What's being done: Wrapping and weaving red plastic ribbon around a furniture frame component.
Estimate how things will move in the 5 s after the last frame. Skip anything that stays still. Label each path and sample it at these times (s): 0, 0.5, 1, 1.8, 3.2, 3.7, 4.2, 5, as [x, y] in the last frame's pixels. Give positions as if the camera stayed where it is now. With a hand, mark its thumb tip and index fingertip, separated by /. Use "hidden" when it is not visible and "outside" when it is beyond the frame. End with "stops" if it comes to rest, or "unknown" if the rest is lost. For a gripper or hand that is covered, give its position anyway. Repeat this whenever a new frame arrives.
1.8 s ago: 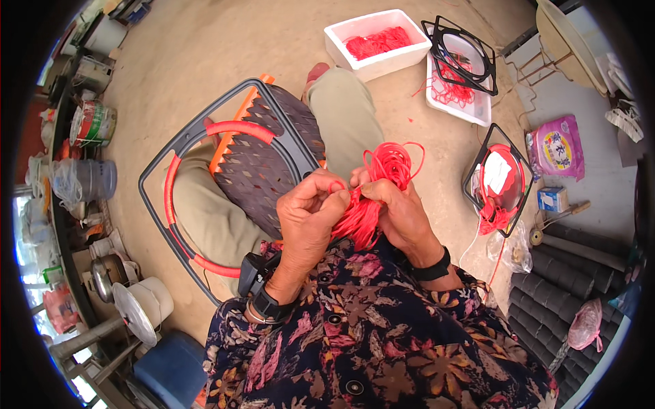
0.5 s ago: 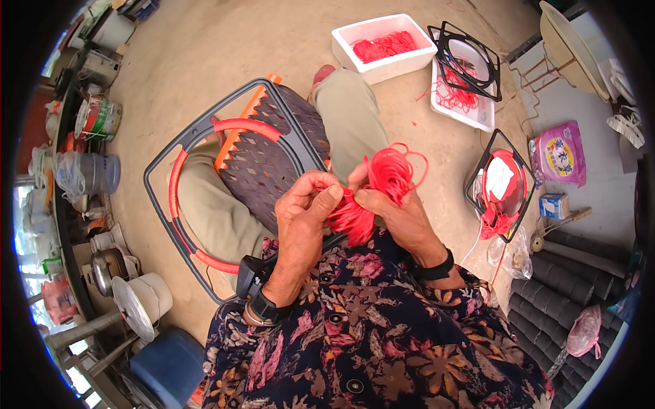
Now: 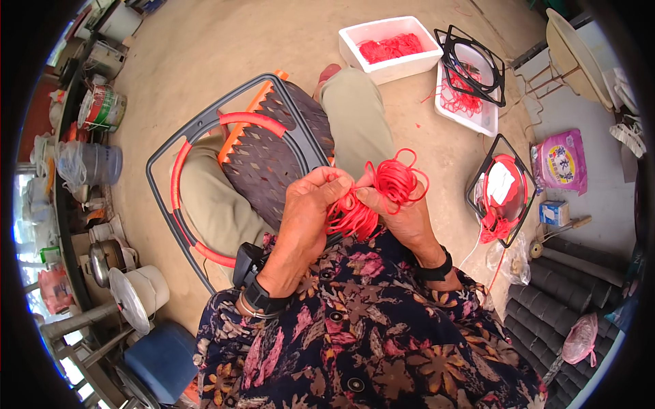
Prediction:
bundle of red plastic ribbon: [376, 196] [378, 196] [375, 197] [376, 201] [370, 210] [366, 207] [369, 192] [378, 188]
left hand: [345, 179]/[348, 180] [335, 195]/[329, 191] [337, 201]/[340, 195] [336, 208]/[336, 203] [326, 225]/[328, 216] [319, 215]/[318, 211] [319, 211]/[319, 206] [327, 204]/[326, 202]
right hand: [359, 193]/[361, 188] [361, 195]/[364, 187] [356, 196]/[357, 188] [360, 198]/[355, 194] [347, 218]/[349, 201] [348, 206]/[343, 194] [357, 185]/[353, 174] [361, 177]/[356, 172]

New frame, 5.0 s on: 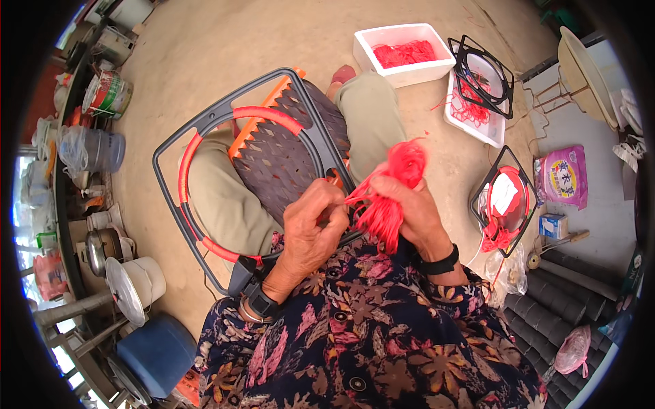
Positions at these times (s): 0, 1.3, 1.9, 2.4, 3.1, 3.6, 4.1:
bundle of red plastic ribbon: [394, 192] [393, 181] [413, 183] [461, 150] [471, 141] [438, 158] [495, 176]
left hand: [342, 204]/[342, 203] [326, 218]/[324, 218] [326, 183]/[326, 175] [373, 188]/[375, 179] [412, 182]/[411, 177] [371, 147]/[377, 168] [349, 128]/[357, 145]
right hand: [378, 180]/[373, 175] [382, 168]/[379, 149] [400, 185]/[396, 161] [434, 136]/[430, 128] [450, 123]/[439, 117] [415, 162]/[410, 148] [470, 173]/[471, 158]

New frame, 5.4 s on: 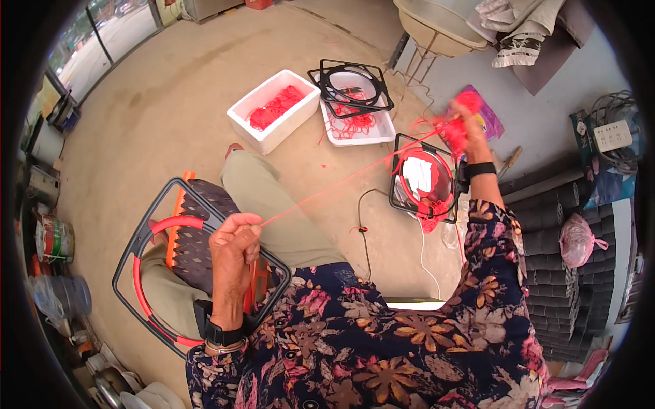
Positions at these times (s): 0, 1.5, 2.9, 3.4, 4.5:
bundle of red plastic ribbon: [460, 121] [484, 90] [423, 139] [375, 193] [278, 251]
left hand: [257, 227]/[257, 220] [413, 177]/[415, 149] [284, 189]/[295, 187] [221, 289]/[223, 284] [236, 259]/[235, 258]
right hand: [455, 103]/[456, 105] [485, 51]/[480, 56] [415, 124]/[414, 129] [355, 187]/[358, 186] [266, 256]/[260, 241]

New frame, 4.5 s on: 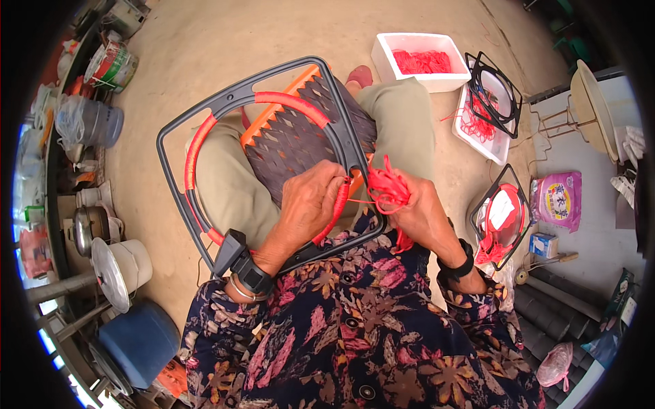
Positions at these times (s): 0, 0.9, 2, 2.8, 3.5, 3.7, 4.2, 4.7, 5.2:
bundle of red plastic ribbon: [393, 199] [386, 178] [408, 183] [406, 186] [409, 188] [415, 185] [413, 187] [385, 208] [446, 215]
black plastic frame with red-wrapped ring: [267, 172] [272, 173] [273, 179] [274, 181] [275, 183] [276, 181] [274, 183] stops
left hand: [341, 179]/[340, 177] [340, 170]/[344, 180] [349, 190]/[353, 195] [343, 187]/[357, 195] [350, 191]/[357, 201] [345, 194]/[361, 207] [338, 191]/[351, 194] [347, 189]/[357, 199] [339, 187]/[353, 196]
right hand: [377, 196]/[379, 178] [364, 166]/[363, 162] [388, 173]/[390, 179] [383, 180]/[385, 183] [387, 178]/[386, 178] [394, 177]/[393, 176] [392, 178]/[389, 175] [360, 214]/[354, 200] [433, 205]/[436, 216]

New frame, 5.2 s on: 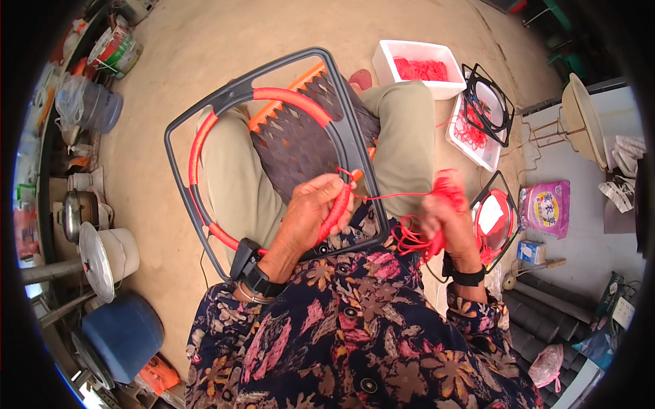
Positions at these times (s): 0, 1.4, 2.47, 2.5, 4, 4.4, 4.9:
bundle of red plastic ribbon: [440, 210] [461, 196] [364, 151] [331, 161] [522, 141] [543, 236] [388, 198]
black plastic frame with red-wrapped ring: [270, 172] [260, 180] [265, 176] [265, 175] [244, 176] [254, 175] [259, 177]
left hand: [338, 178]/[351, 188] [342, 182]/[345, 192] [344, 181]/[352, 193] [344, 180]/[353, 193] [306, 158]/[317, 159] [323, 169]/[333, 173] [329, 174]/[339, 179]
right hand: [427, 200]/[430, 211] [451, 180]/[458, 195] [392, 163]/[368, 138] [361, 155]/[331, 137] [530, 132]/[519, 124] [552, 221]/[549, 223] [382, 204]/[370, 198]

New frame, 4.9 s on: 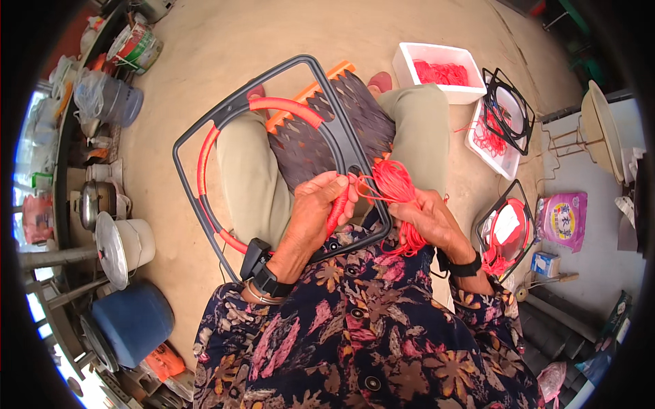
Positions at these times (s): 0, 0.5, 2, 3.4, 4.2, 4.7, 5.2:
bundle of red plastic ribbon: [401, 202] [420, 201] [332, 134] [553, 179] [378, 171] [433, 156] [447, 158]
black plastic frame with red-wrapped ring: [273, 177] [273, 177] [244, 173] [255, 171] [258, 174] [268, 175] [286, 178]
left hand: [342, 176]/[353, 181] [333, 177]/[337, 181] [313, 144]/[315, 149] [313, 145]/[322, 154] [318, 156]/[335, 156] [324, 157]/[351, 168] [367, 174]/[372, 185]
right hand: [395, 208]/[383, 202] [410, 204]/[408, 216] [330, 173]/[325, 164] [564, 162]/[557, 163] [372, 187]/[368, 179] [422, 154]/[425, 162] [440, 156]/[440, 161]

